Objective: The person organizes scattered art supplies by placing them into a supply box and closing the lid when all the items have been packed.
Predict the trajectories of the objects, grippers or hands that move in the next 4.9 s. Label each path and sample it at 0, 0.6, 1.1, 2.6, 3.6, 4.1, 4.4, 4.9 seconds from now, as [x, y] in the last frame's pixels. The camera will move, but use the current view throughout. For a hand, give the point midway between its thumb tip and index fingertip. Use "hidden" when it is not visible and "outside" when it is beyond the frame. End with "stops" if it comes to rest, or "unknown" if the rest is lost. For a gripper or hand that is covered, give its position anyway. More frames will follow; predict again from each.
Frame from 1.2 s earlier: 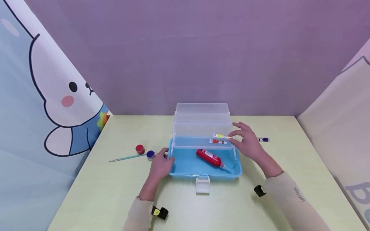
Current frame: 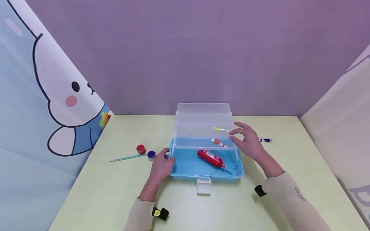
right hand: [229, 136] [232, 137] [235, 136] [257, 135] [269, 137] stops

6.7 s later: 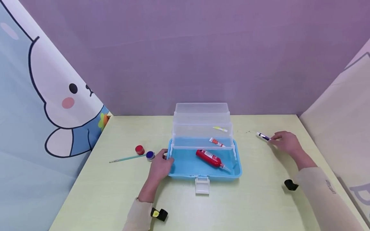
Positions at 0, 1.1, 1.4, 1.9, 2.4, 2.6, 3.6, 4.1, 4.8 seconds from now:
dark blue paint tube: [264, 137] [257, 136] [253, 137] [250, 137] [246, 136] [245, 137] [235, 134] [231, 136] [227, 134]
right hand: [270, 141] [264, 141] [261, 142] [258, 142] [254, 142] [253, 141] [243, 139] [239, 139] [234, 137]

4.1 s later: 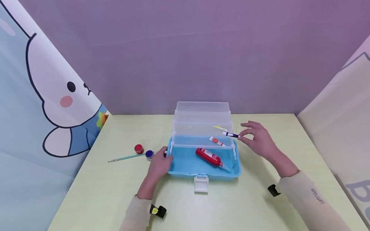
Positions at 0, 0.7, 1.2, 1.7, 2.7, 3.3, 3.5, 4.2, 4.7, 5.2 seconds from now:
dark blue paint tube: [231, 135] [227, 133] [225, 132] [222, 131] [220, 138] stops
right hand: [239, 138] [234, 136] [232, 135] [230, 134] [231, 134] [232, 135] [231, 138] [231, 145] [232, 148] [232, 150]

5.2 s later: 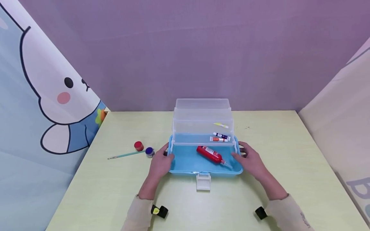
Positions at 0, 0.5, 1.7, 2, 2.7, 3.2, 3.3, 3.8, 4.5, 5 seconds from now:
left hand: [168, 148] [169, 148] [171, 150] [169, 149] [152, 150] [147, 154] [146, 154] [148, 154] [149, 153] [150, 151]

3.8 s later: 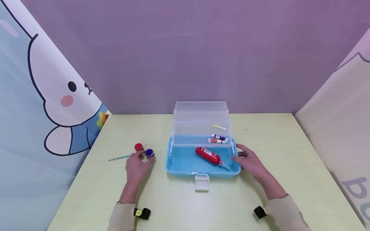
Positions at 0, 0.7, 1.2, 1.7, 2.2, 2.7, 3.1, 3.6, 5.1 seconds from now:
paint pot with dark blue lid: [150, 154] [150, 154] [150, 152] [149, 146] [152, 138] [159, 127] [167, 120] [179, 113] [187, 117]
left hand: [148, 155] [149, 154] [150, 152] [150, 147] [152, 138] [159, 127] [167, 120] [178, 114] [185, 109]

